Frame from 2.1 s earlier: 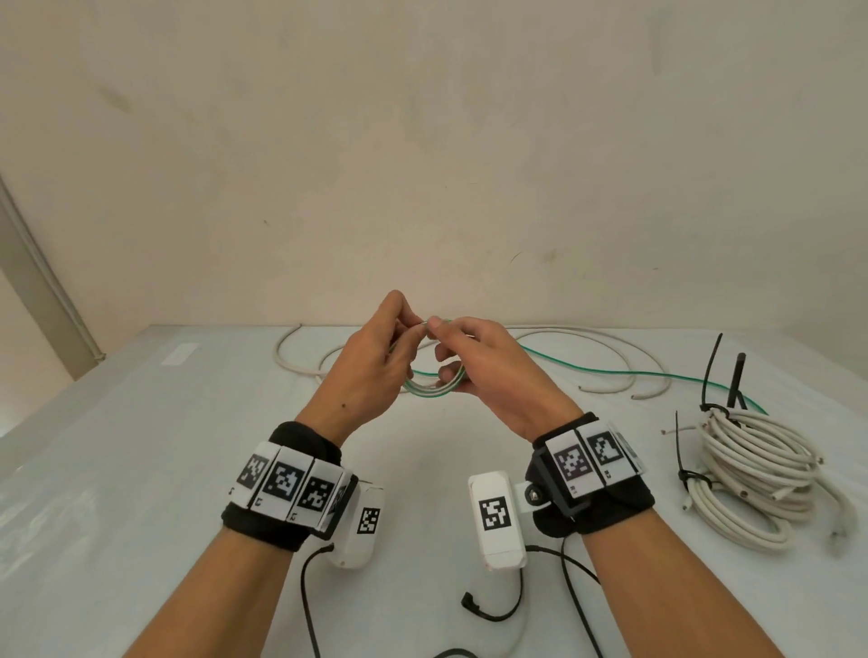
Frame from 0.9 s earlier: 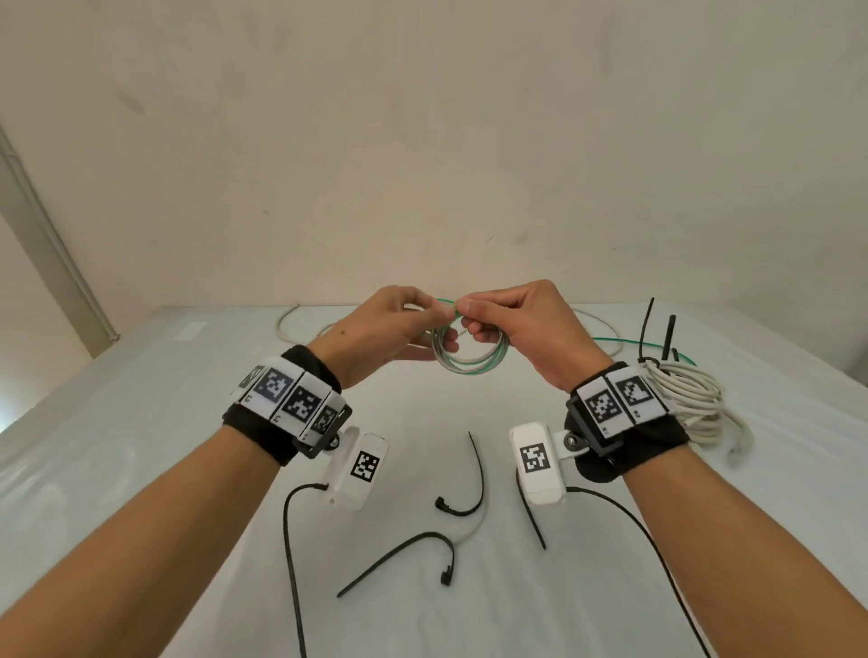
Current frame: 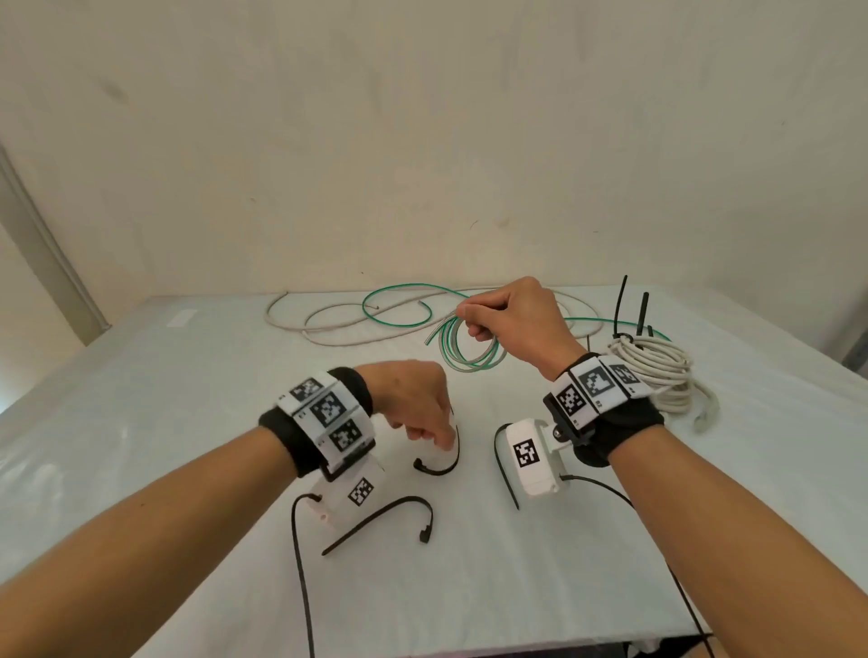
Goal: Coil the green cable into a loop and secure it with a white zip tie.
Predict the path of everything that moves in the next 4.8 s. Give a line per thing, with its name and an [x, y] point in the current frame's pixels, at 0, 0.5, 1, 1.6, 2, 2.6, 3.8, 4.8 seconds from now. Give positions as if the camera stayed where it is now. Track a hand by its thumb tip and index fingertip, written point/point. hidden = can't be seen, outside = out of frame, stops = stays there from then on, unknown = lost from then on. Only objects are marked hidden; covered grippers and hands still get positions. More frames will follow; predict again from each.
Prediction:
green cable: [471, 350] [454, 347] [422, 342] [419, 352] [414, 350] [415, 347] [413, 362] [408, 363]
white zip tie: [452, 422] [391, 285] [398, 291] [405, 289] [410, 289] [402, 281] [405, 325] [394, 333]
left hand: [448, 444]/[433, 442] [414, 319]/[409, 321] [417, 312]/[408, 307] [408, 317]/[401, 314] [403, 322]/[398, 318] [404, 286]/[412, 300] [403, 325]/[395, 322] [400, 324]/[403, 322]
right hand: [464, 309]/[460, 313] [450, 307]/[445, 321] [423, 293]/[413, 293] [420, 300]/[414, 307] [413, 297]/[411, 313] [420, 301]/[417, 298] [417, 312]/[417, 304] [412, 311]/[411, 302]

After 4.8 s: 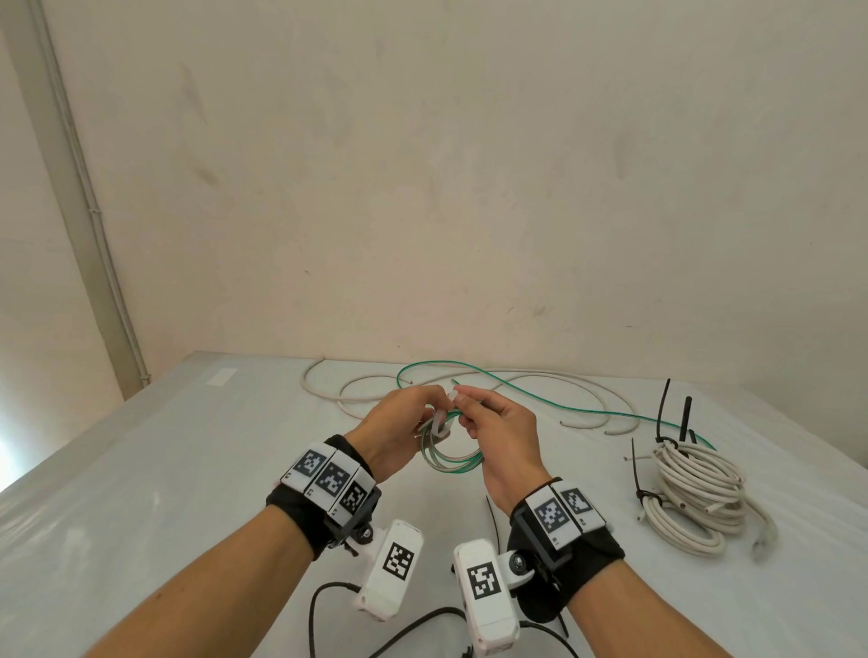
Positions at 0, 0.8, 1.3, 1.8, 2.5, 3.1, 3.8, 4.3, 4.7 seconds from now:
green cable: [452, 453] [453, 457] [456, 453] [459, 445] [461, 430] [464, 437] [448, 417] [458, 434] [456, 431]
white zip tie: [439, 419] [441, 421] [447, 418] [448, 409] [458, 399] [457, 401] [427, 363] [440, 375] [435, 349]
left hand: [448, 413]/[451, 410] [446, 416]/[450, 413] [455, 400]/[462, 406] [457, 390]/[462, 392] [451, 394]/[446, 394] [452, 386]/[465, 388] [402, 326]/[411, 328] [437, 340]/[440, 350] [452, 372]/[463, 374]
right hand: [459, 399]/[458, 389] [460, 403]/[457, 393] [466, 397]/[463, 387] [467, 392]/[460, 381] [469, 378]/[463, 370] [468, 387]/[460, 380] [453, 378]/[449, 379] [462, 381]/[462, 386] [466, 375]/[466, 380]

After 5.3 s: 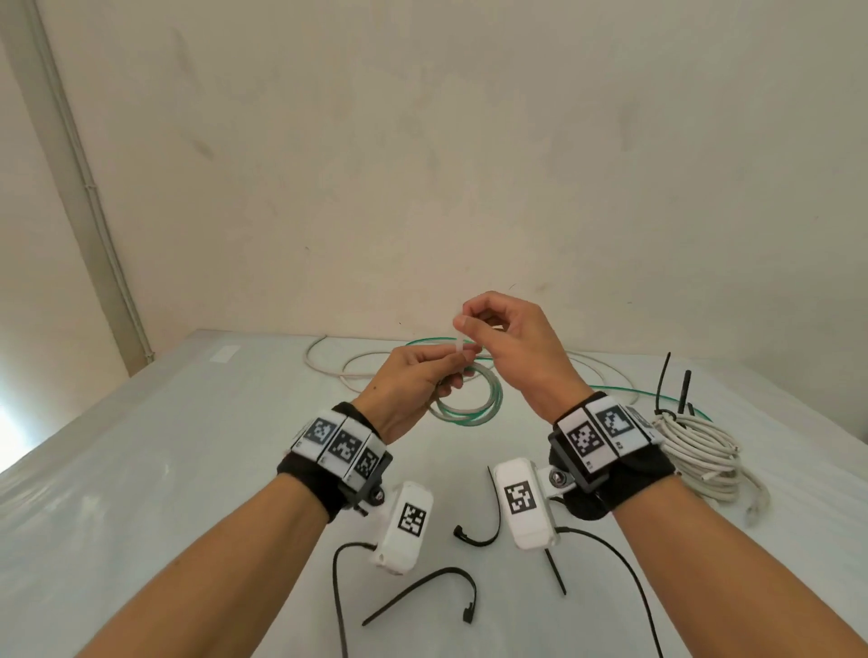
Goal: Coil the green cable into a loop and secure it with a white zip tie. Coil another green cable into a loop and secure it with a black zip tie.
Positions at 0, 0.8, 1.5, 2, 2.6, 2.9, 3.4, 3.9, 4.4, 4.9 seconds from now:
green cable: [469, 399] [472, 409] [494, 389] [671, 397] [700, 416] [716, 426] stops
white zip tie: [461, 345] [473, 345] [492, 314] hidden hidden hidden hidden hidden hidden hidden
green cable: [434, 339] [434, 339] [434, 339] [434, 339] [434, 339] [434, 339] [527, 329] [531, 305] [536, 301] [521, 294]
left hand: [466, 357]/[475, 356] [479, 361]/[492, 363] [477, 354]/[489, 359] [511, 349]/[525, 378] [490, 363]/[509, 385] [467, 368]/[477, 379] [434, 383]/[433, 384] [467, 365]/[459, 369] [466, 375]/[443, 379] [448, 313]/[455, 281]
right hand: [460, 321]/[462, 326] [479, 324]/[481, 327] [505, 366]/[492, 361] [715, 401]/[715, 402] [673, 375]/[677, 389] [531, 385]/[539, 394] [471, 391]/[483, 386] [483, 333]/[474, 360] [518, 308]/[499, 323] [487, 326]/[471, 348]

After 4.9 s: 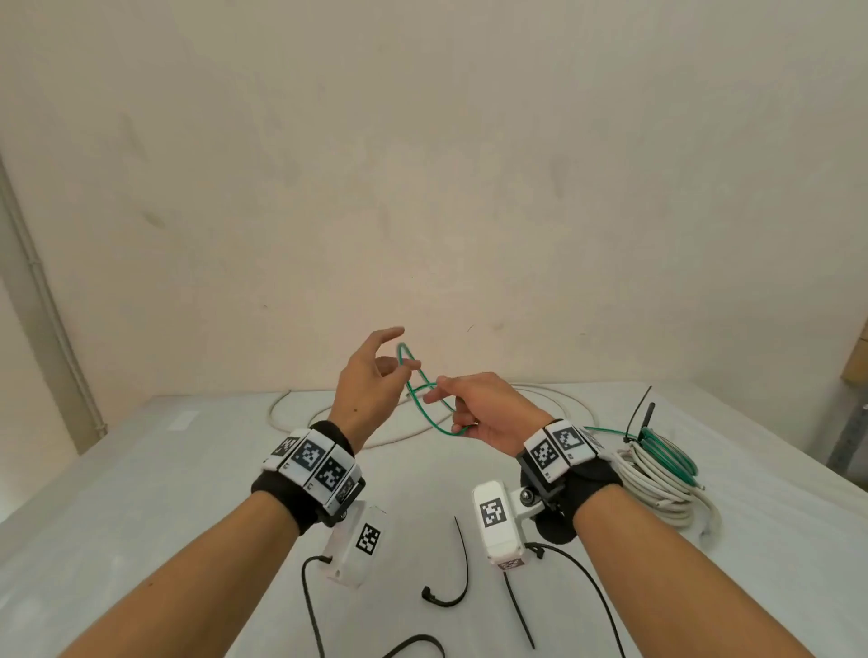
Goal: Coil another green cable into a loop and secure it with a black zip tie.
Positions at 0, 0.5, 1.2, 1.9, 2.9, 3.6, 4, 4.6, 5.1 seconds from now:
green cable: [423, 400] [428, 402] [402, 409] [398, 396] [386, 381] [368, 320] [337, 272] [350, 352] [362, 322]
left hand: [402, 368]/[407, 337] [409, 391]/[425, 397] [393, 365]/[400, 402] [381, 378]/[397, 379] [385, 342]/[387, 357] [358, 273]/[390, 272] [356, 281]/[371, 277] [364, 339]/[377, 373] [340, 281]/[324, 308]
right hand: [441, 378]/[428, 400] [427, 379]/[433, 379] [422, 366]/[408, 356] [408, 361]/[400, 370] [409, 348]/[386, 347] [390, 361]/[372, 373] [361, 375]/[351, 374] [380, 339]/[376, 333] [403, 317]/[393, 320]

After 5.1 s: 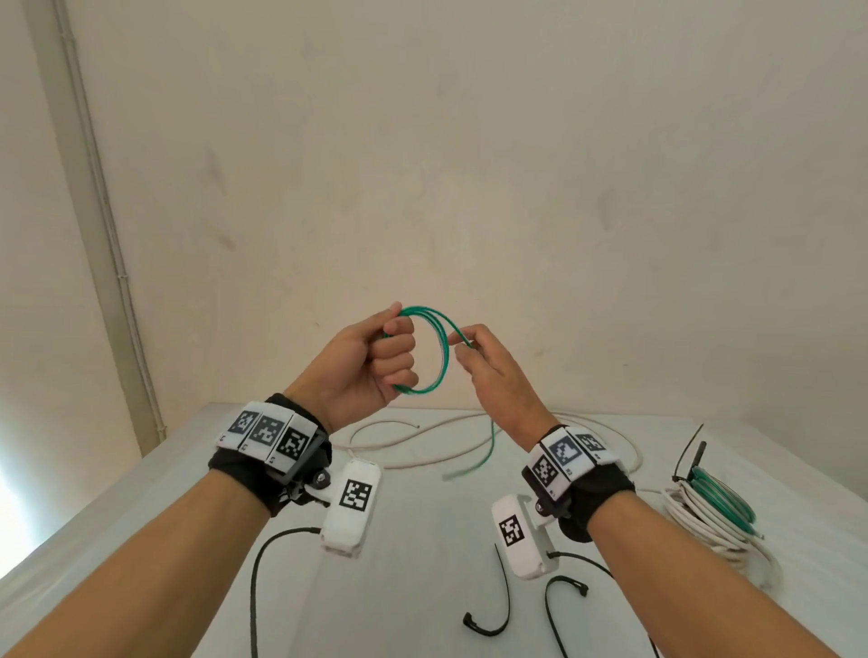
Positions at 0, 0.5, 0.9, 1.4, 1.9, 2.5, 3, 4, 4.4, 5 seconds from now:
green cable: [431, 350] [400, 333] [396, 346] [413, 398] [427, 405] [430, 391] [439, 414] [495, 455] [508, 464] [496, 452]
black zip tie: [509, 609] [509, 609] [509, 609] [509, 609] [509, 609] [509, 609] [509, 609] [509, 609] [529, 630] [498, 529]
left hand: [403, 307]/[389, 333] [390, 287]/[396, 306] [419, 364]/[405, 380] [414, 397]/[395, 420] [411, 365]/[390, 379] [412, 360]/[396, 377] [432, 377]/[449, 390] [462, 478]/[476, 485] [474, 635]/[470, 613] [442, 526]/[442, 517]
right hand: [457, 343]/[446, 346] [401, 401]/[395, 419] [408, 416]/[408, 409] [433, 402]/[430, 402] [435, 359]/[418, 381] [449, 351]/[448, 376] [450, 365]/[446, 391] [495, 410]/[512, 424] [510, 418]/[527, 435] [502, 405]/[508, 438]

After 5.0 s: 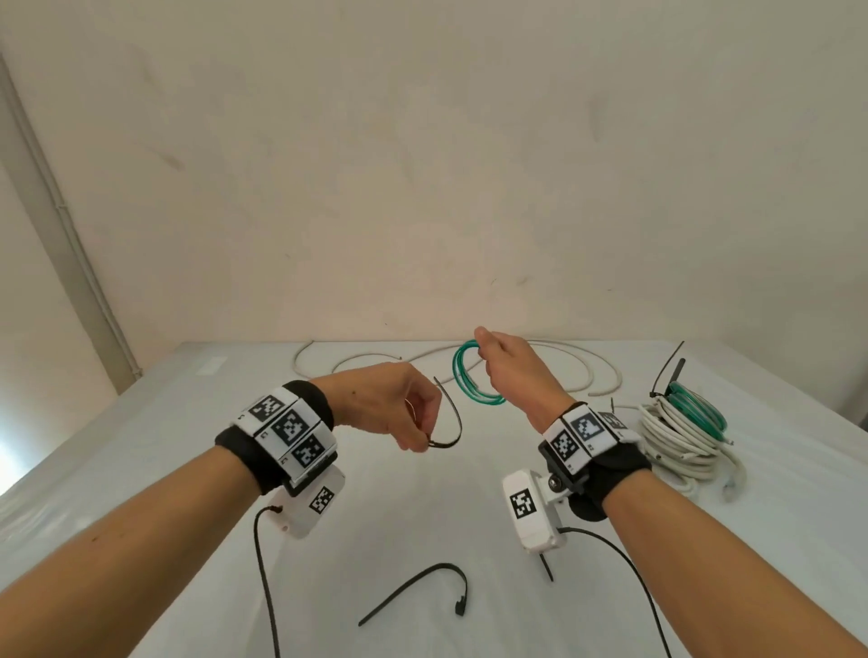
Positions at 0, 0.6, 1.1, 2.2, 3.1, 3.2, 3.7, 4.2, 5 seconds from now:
green cable: [475, 373] [453, 387] [446, 397] [433, 389] [438, 400] [437, 401] [443, 400] [445, 392] [440, 392]
black zip tie: [458, 426] [441, 401] [416, 328] [405, 346] [404, 365] [405, 363] [414, 364] [419, 362] [413, 367]
left hand: [420, 445]/[420, 436] [416, 423]/[412, 415] [411, 375]/[400, 363] [404, 307]/[405, 307] [410, 336]/[412, 327] [409, 334]/[411, 326] [415, 339]/[415, 329] stops
right hand: [480, 326]/[487, 359] [442, 337]/[459, 369] [436, 340]/[422, 358] [425, 334]/[419, 351] [429, 348]/[417, 357] [430, 347]/[420, 358] [440, 348]/[430, 355] [444, 344]/[437, 354] [440, 348]/[437, 361]

